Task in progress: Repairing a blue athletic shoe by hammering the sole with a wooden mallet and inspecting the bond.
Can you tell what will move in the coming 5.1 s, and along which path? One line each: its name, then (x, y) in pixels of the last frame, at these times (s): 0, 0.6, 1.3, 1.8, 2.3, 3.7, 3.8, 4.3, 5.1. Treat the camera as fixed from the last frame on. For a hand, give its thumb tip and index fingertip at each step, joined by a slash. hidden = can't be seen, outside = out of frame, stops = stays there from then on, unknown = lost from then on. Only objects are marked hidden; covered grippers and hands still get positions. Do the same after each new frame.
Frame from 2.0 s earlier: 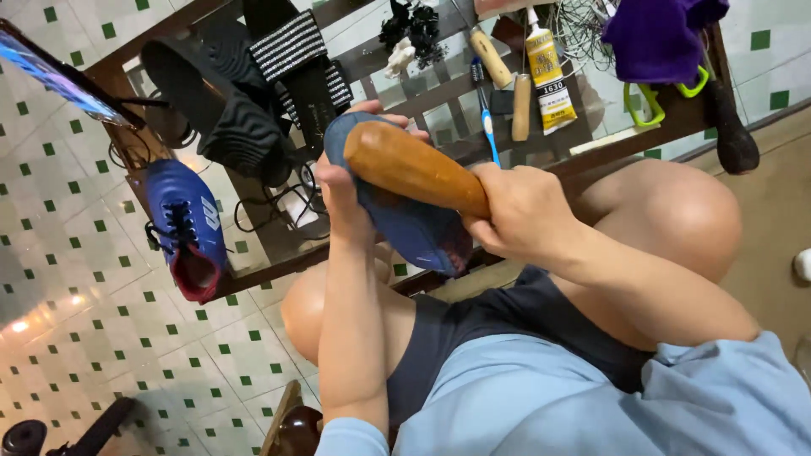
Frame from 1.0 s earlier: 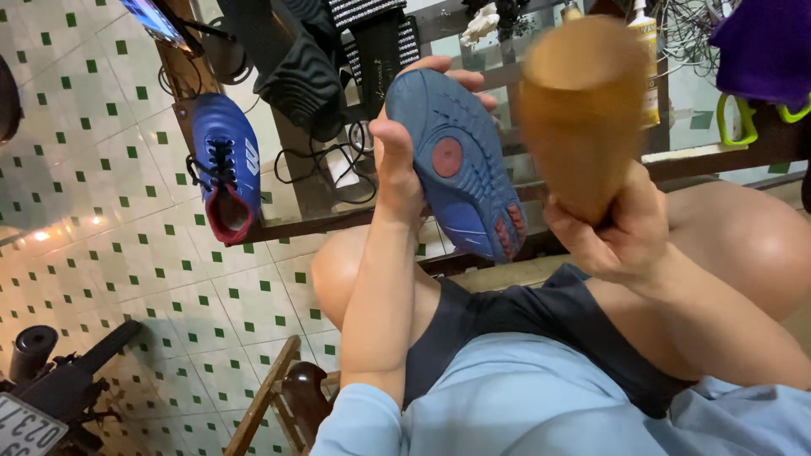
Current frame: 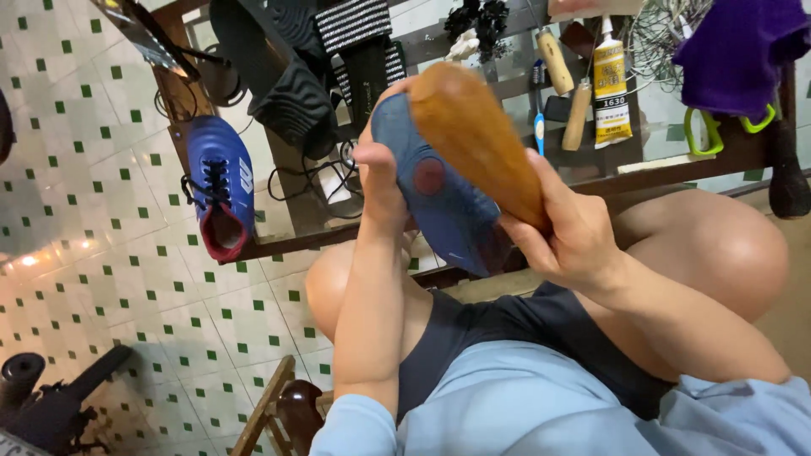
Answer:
blue athletic shoe: (440, 187) (446, 182) (445, 207) (442, 210) (449, 197) (427, 199) (422, 188) (421, 188) (475, 165)
wooden mallet: (484, 146) (533, 157) (555, 146) (474, 134) (504, 126) (462, 186) (527, 180) (476, 170) (548, 110)
left hand: (363, 159)/(426, 83) (372, 155)/(432, 81) (371, 125)/(476, 106) (376, 100)/(472, 106) (388, 113)/(455, 91) (339, 108)/(410, 97) (336, 105)/(409, 94) (340, 108)/(406, 99) (464, 157)/(465, 115)
right hand: (514, 218)/(541, 155) (517, 222)/(562, 157) (559, 180)/(591, 178) (529, 188)/(537, 153) (543, 183)/(553, 151) (511, 217)/(520, 199) (518, 214)/(527, 205) (509, 216)/(508, 189) (494, 189)/(513, 149)

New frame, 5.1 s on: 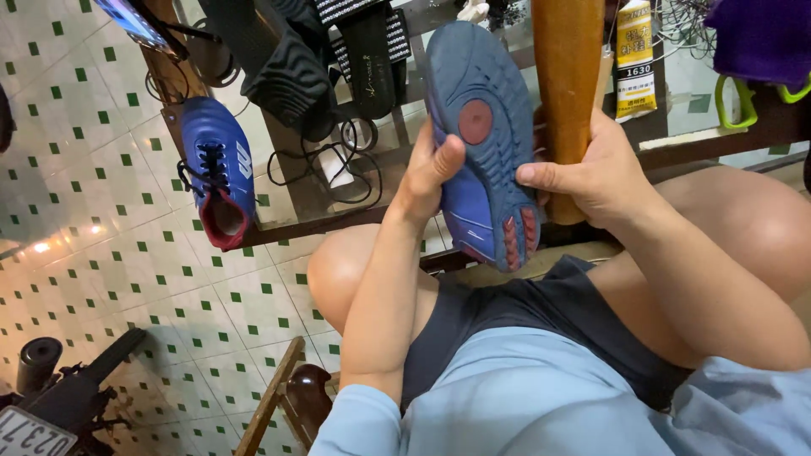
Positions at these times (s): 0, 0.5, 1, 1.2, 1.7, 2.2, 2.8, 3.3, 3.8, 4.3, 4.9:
blue athletic shoe: (485, 146) (460, 144) (454, 132) (456, 131) (478, 149) (488, 146) (479, 147) (471, 141) (473, 144) (485, 141) (478, 111)
wooden mallet: (568, 82) (507, 125) (503, 125) (522, 120) (548, 107) (584, 91) hidden hidden hidden (683, 35) (683, 35)
left hand: (474, 137)/(474, 90) (384, 105)/(443, 63) (394, 100)/(434, 61) (397, 96)/(451, 63) (428, 102)/(464, 62) (446, 106)/(486, 62) (443, 96)/(479, 75) (428, 92)/(461, 68) (422, 94)/(456, 73) (479, 116)/(452, 98) (447, 132)/(413, 78)
right hand: (507, 172)/(528, 127) (561, 175)/(568, 139) (552, 188)/(555, 142) (557, 168)/(567, 143) (565, 152)/(589, 140) (586, 151)/(615, 128) (767, 45)/(773, 31) (702, 24)/(698, 37) (584, 33)/(591, 6) (501, 136)/(505, 107) (476, 190)/(468, 162)

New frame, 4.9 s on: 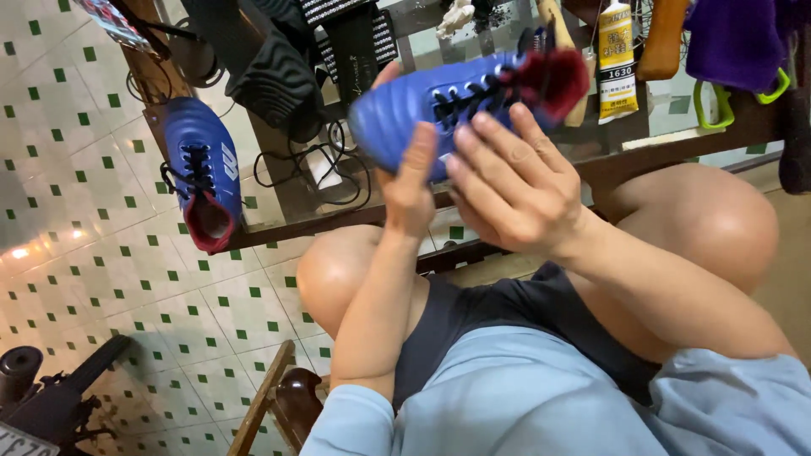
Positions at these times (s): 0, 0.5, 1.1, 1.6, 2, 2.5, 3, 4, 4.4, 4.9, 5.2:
blue athletic shoe: (463, 111) (434, 153) (450, 157) (456, 145) (457, 139) (457, 116) (467, 112) (451, 113) stops
left hand: (433, 133)/(398, 79) (387, 159)/(419, 88) (429, 144)/(422, 63) (448, 140)/(424, 70) (449, 136)/(449, 111) (461, 131)/(453, 96) (457, 127)/(457, 96) (444, 141)/(426, 91) (441, 130)/(414, 72) (445, 120)/(432, 81) (442, 121)/(425, 80)
right hand: (462, 191)/(454, 163) (472, 252)/(481, 121) (460, 201)/(476, 135) (459, 201)/(501, 163) (463, 194)/(501, 137) (471, 196)/(514, 116) (474, 181)/(519, 109) (472, 193)/(510, 107) (472, 193)/(508, 108) (474, 191)/(511, 109) (473, 190)/(514, 105)

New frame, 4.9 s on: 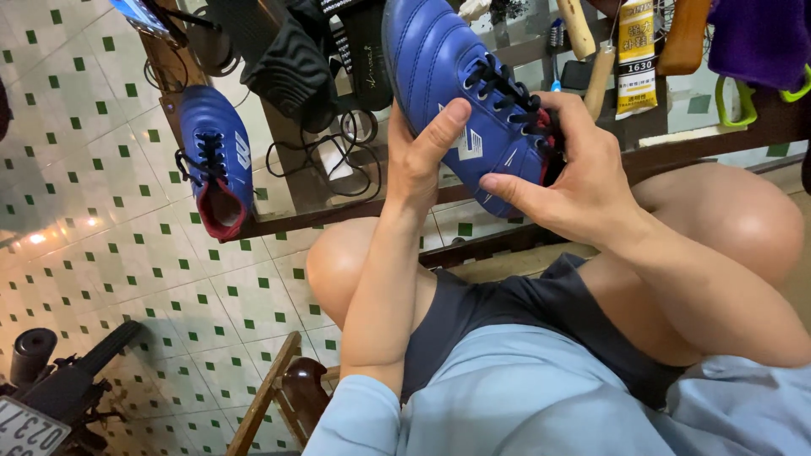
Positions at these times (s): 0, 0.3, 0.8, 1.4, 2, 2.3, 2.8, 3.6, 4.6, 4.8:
blue athletic shoe: (466, 99) (466, 99) (458, 106) (463, 113) (464, 114) (465, 114) (469, 109) (516, 81) (491, 142) (517, 152)
left hand: (461, 108)/(449, 69) (458, 109)/(442, 68) (457, 116)/(446, 73) (457, 105)/(452, 81) (453, 99)/(460, 85) (455, 101)/(465, 96) (474, 111)/(473, 110) (494, 130)/(481, 205) (464, 94)/(530, 98) (484, 91)/(538, 98)
right hand: (487, 182)/(529, 100) (487, 181)/(532, 95) (483, 187)/(522, 104) (484, 186)/(519, 109) (485, 186)/(520, 109) (486, 184)/(524, 106) (486, 180)/(522, 104) (509, 134)/(566, 72) (514, 195)/(495, 145) (521, 215)/(518, 126)

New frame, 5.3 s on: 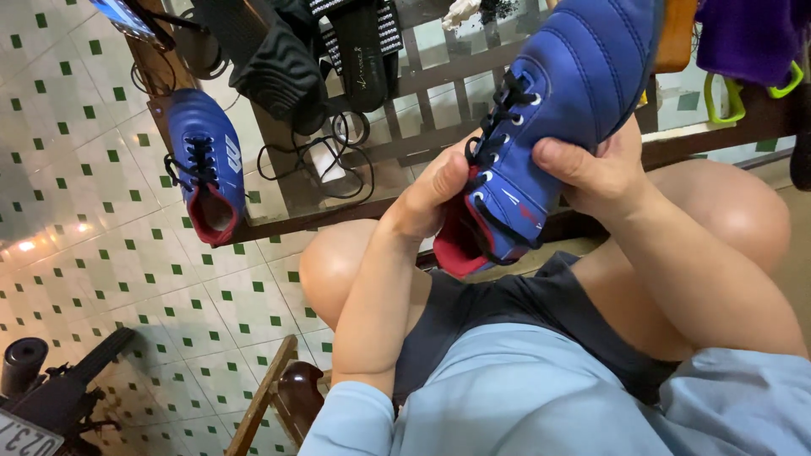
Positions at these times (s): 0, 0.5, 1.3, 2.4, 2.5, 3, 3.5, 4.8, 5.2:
blue athletic shoe: (547, 127) (534, 127) (511, 130) (503, 131) (503, 130) (504, 130) (520, 131) (548, 130) (548, 130)
left hand: (463, 154)/(521, 126) (456, 138)/(502, 133) (429, 122)/(445, 153) (428, 119)/(449, 143) (428, 117)/(465, 132) (429, 119)/(468, 133) (443, 123)/(466, 152) (477, 140)/(527, 143) (479, 141)/(533, 139)
right hand: (537, 146)/(538, 83) (578, 129)/(524, 66) (530, 205)/(545, 63) (532, 175)/(549, 63) (523, 190)/(551, 59) (527, 177)/(558, 57) (577, 132)/(572, 38) (583, 130)/(548, 41) (575, 134)/(548, 40)

